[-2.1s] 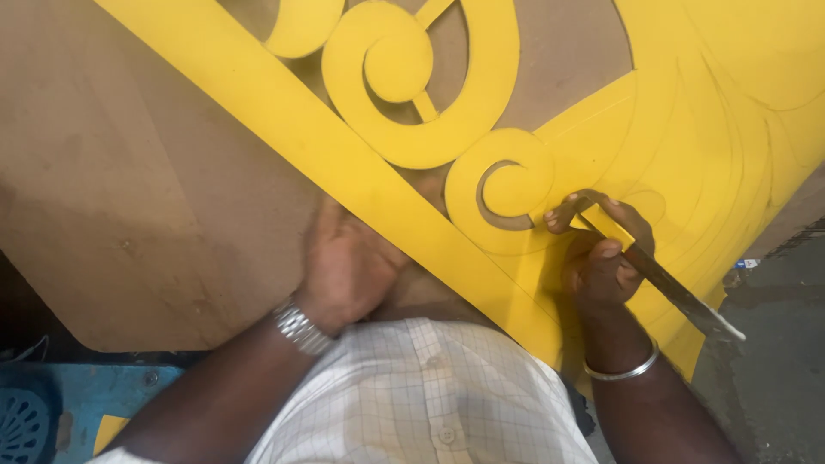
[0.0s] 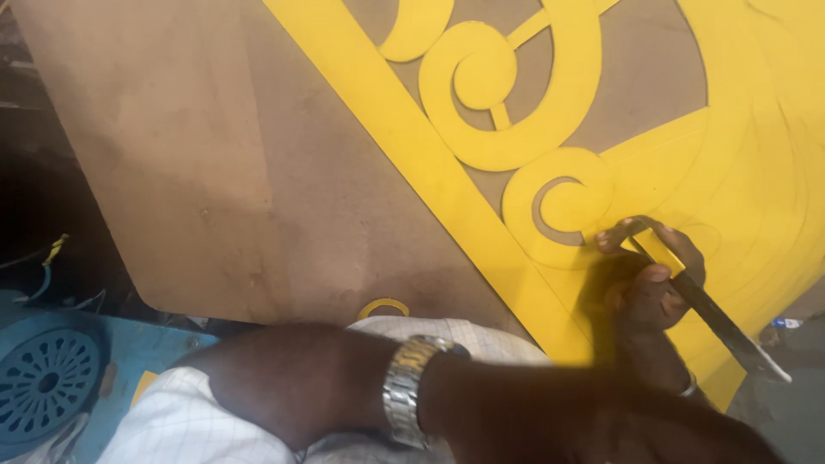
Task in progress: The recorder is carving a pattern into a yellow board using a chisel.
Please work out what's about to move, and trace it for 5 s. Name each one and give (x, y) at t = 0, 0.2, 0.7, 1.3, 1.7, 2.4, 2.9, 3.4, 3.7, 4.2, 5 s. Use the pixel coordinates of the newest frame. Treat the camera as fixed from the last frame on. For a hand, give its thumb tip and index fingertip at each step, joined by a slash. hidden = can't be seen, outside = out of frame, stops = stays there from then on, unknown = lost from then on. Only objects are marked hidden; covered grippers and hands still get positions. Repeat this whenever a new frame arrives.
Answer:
flat metal chisel with yellow grip: (699, 300) (697, 297) (700, 296) (698, 304) (697, 300) (695, 292) (709, 286) (683, 262) (678, 249) (685, 257) (737, 301)
left hand: outside/(667, 454) (576, 271)/(575, 191) (517, 205)/(533, 189) (507, 130)/(519, 119) (498, 134)/(493, 129) (595, 432)/(645, 368) (627, 380)/(655, 345) (483, 147)/(504, 78) (483, 142)/(505, 77) (488, 146)/(506, 79) (489, 157)/(512, 96)
right hand: (650, 275)/(655, 236) (654, 266)/(657, 236) (655, 265)/(660, 224) (656, 275)/(662, 231) (654, 270)/(662, 231) (648, 267)/(655, 227) (662, 259)/(671, 220) (637, 228)/(645, 193) (637, 219)/(643, 187) (641, 222)/(648, 189) (695, 255)/(704, 222)

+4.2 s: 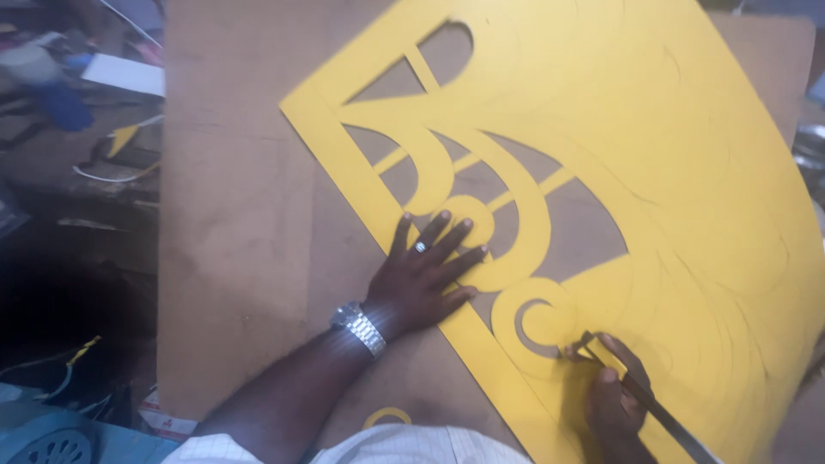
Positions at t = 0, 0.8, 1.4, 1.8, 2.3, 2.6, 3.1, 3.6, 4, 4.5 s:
large yellow sheet with cut-out scroll pattern: (639, 209) (639, 209) (612, 238) (611, 231) (571, 205) (540, 192) (490, 202) (514, 213) (526, 202) (504, 211)
flat metal chisel with yellow grip: (650, 402) (702, 445) (652, 444) (641, 436) (596, 392) (573, 381) (581, 396) outside outside outside
left hand: (470, 294)/(481, 249) (472, 303)/(486, 260) (394, 238)/(355, 207) (378, 214)/(387, 213) (301, 204)/(314, 201) (260, 211)/(251, 204) (450, 250)/(443, 200) (458, 246)/(446, 209) (457, 246)/(449, 203) (467, 258)/(469, 208)
right hand: (605, 368)/(606, 340) (653, 397)/(656, 369) (625, 395)/(628, 371) (616, 386)/(621, 363) (577, 346)/(580, 328) (540, 330)/(541, 312) (531, 356)/(529, 337) (717, 418)/(719, 393) outside outside

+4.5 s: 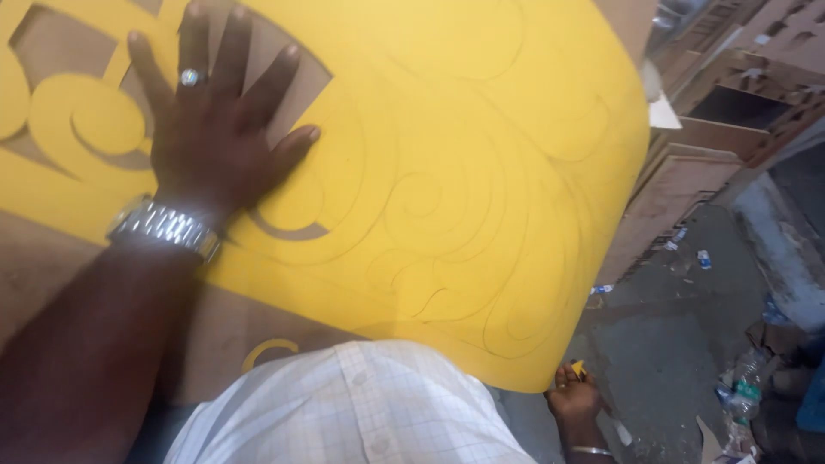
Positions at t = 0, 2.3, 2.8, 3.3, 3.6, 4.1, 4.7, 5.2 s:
large yellow sheet with cut-out scroll pattern: (361, 58) (310, 58) (311, 55) (314, 88) (302, 83) (288, 70) (287, 70) (288, 63)
flat metal chisel with yellow grip: (602, 405) hidden hidden (691, 232) (724, 221) (735, 173) (710, 155) (714, 147)
left hand: (318, 138)/(300, 60) (352, 207)/(344, 150) (359, 202)/(343, 145) (361, 209)/(348, 152) (362, 203)/(348, 147) (360, 194)/(341, 139) (365, 201)/(346, 132) (368, 194)/(348, 122)

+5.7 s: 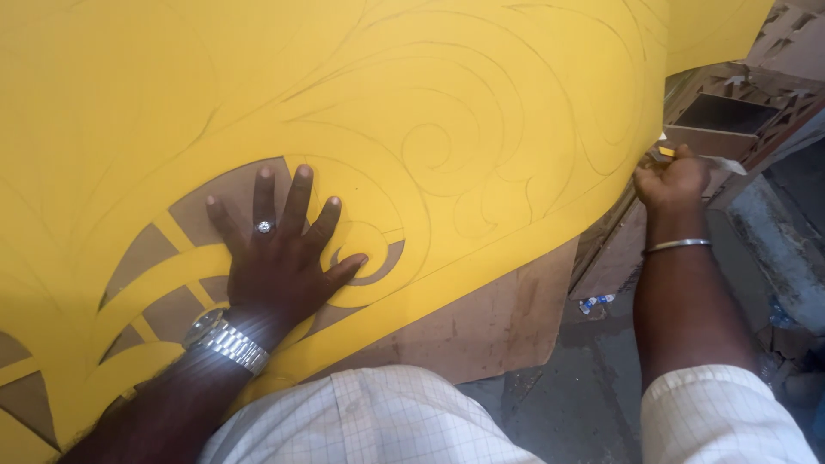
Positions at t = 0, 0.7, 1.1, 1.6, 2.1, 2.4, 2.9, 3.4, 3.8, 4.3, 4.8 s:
large yellow sheet with cut-out scroll pattern: (268, 125) (265, 121) (275, 120) (279, 123) (248, 153) (257, 154) (245, 155) stops
flat metal chisel with yellow grip: (699, 159) (703, 146) (715, 170) (718, 163) (501, 186) (477, 192) (448, 209) (412, 206) (382, 198) (361, 200) (362, 183)
left hand: (360, 263)/(334, 199) (363, 261)/(332, 197) (368, 259)/(336, 192) (372, 253)/(336, 191) (370, 250)/(326, 185) (366, 238)/(327, 186) (361, 249)/(347, 232) (358, 260)/(351, 256) (359, 263)/(349, 258) (353, 260)/(350, 262) (348, 251)/(332, 256)
right hand: (686, 149)/(666, 139) (683, 134)/(662, 128) (702, 156)/(679, 144) (738, 169)/(707, 167) (453, 205)/(446, 198) (422, 214)/(415, 202) (384, 236)/(379, 212) (387, 245)/(349, 204) (372, 242)/(337, 194) (359, 245)/(326, 202) (378, 245)/(360, 216)

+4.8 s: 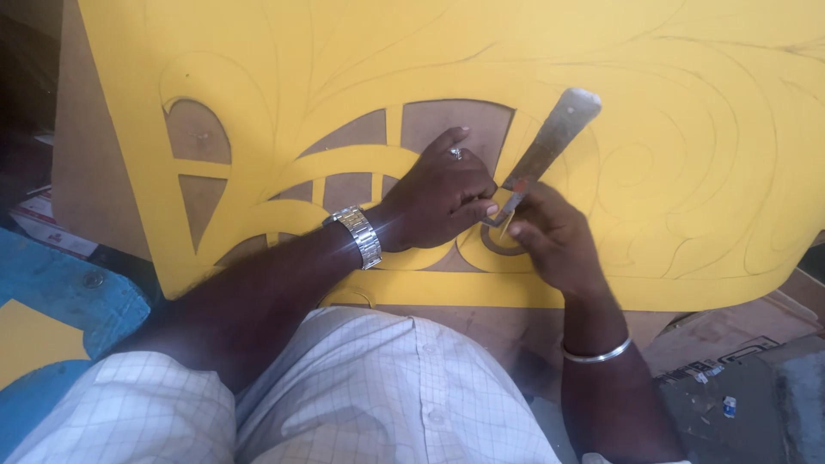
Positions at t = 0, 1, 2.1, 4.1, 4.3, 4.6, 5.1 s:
flat metal chisel with yellow grip: (538, 157) (612, 210) (646, 98) (563, 85) (564, 86) stops
left hand: (496, 210)/(474, 207) (493, 217)/(488, 204) (504, 186)/(530, 97) unknown
right hand: (519, 220)/(512, 186) (527, 218)/(530, 209) (603, 100)/(609, 92) (608, 89)/(601, 89) unknown

